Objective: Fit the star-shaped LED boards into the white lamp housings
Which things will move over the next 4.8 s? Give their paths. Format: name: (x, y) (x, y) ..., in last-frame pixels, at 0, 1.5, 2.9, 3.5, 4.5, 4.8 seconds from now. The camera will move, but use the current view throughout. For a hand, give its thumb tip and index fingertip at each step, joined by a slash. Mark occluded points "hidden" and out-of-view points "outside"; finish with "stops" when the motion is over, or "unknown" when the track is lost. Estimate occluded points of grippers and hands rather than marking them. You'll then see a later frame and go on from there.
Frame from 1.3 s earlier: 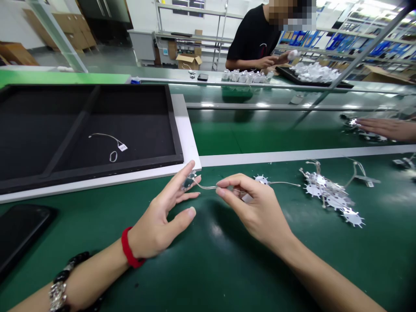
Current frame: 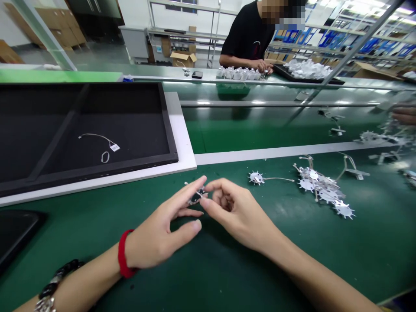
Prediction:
star-shaped LED board with wire: (198, 196) (201, 207) (193, 202) (187, 197) stops
left hand: (200, 218)/(203, 178) (193, 225)/(205, 182) (186, 201)/(200, 180) (183, 189)/(194, 177) (186, 195)/(196, 181) (186, 196)/(193, 181)
right hand: (203, 197)/(201, 195) (190, 222)/(193, 205) (206, 202)/(200, 209) (204, 204)/(197, 205) (204, 202)/(200, 206) (201, 205)/(202, 212)

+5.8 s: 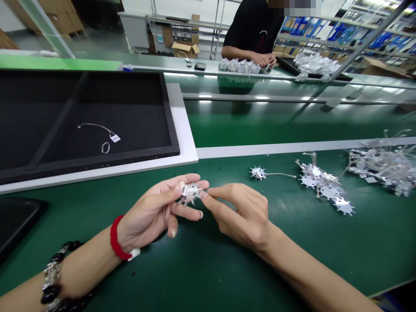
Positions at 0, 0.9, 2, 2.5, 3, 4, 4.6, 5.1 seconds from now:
star-shaped LED board with wire: (191, 194) (194, 205) (191, 197) (191, 194) (195, 196) (196, 193) (195, 194) (194, 199)
left hand: (188, 187)/(198, 178) (199, 200)/(206, 191) (193, 191)/(198, 183) (195, 190)/(196, 181) (202, 194)/(193, 188) (202, 187)/(202, 194) (201, 191)/(201, 182) (204, 193)/(199, 192)
right hand: (215, 199)/(197, 204) (197, 200)/(200, 229) (203, 197)/(203, 205) (195, 201)/(193, 208) (196, 203)/(199, 208) (197, 203)/(198, 190) (194, 202)/(197, 192) (194, 210)/(195, 197)

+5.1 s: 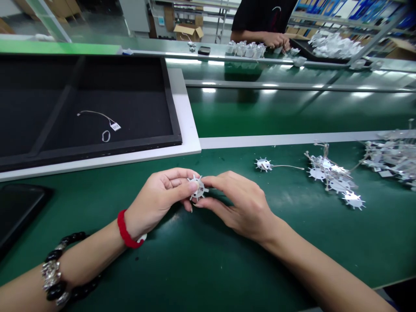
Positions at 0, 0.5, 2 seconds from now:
star-shaped LED board with wire: (197, 189) (197, 191) (210, 179)
left hand: (208, 183)/(202, 182) (209, 186)/(200, 187) (198, 175)/(191, 164)
right hand: (197, 200)/(197, 187) (196, 200)/(198, 188) (218, 177)/(221, 187)

